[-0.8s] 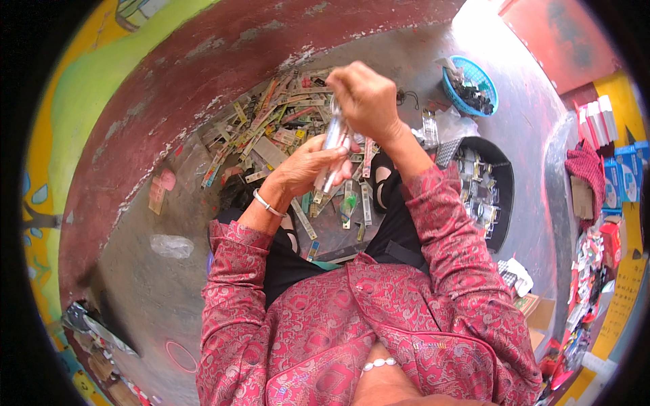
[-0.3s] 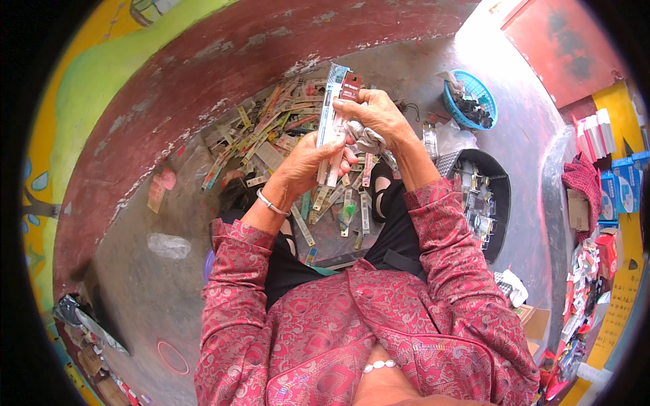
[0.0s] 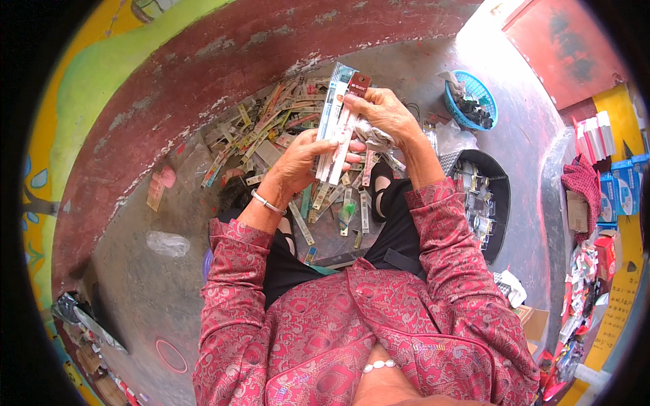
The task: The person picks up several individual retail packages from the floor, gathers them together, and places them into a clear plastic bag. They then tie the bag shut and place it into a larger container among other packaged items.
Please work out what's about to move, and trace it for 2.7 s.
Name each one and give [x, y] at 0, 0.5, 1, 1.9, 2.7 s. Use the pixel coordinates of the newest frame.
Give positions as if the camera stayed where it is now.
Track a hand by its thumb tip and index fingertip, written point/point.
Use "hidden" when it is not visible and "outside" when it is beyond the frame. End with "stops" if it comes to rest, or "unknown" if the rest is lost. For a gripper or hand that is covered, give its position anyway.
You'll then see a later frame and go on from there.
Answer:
bunch of long narrow retail packages: [337, 124] [338, 116] [334, 118] [332, 121] [310, 155]
crumpled grey cloth: [374, 137] [384, 136] [378, 137] [367, 140] [346, 158]
left hand: [339, 137]/[352, 133] [338, 139]/[347, 130] [339, 142]/[342, 132] [338, 150]/[347, 144] [311, 114]/[331, 116]
right hand: [344, 100]/[344, 109] [355, 105]/[351, 99] [376, 76]/[380, 74] [333, 111]/[327, 115] [302, 142]/[311, 149]

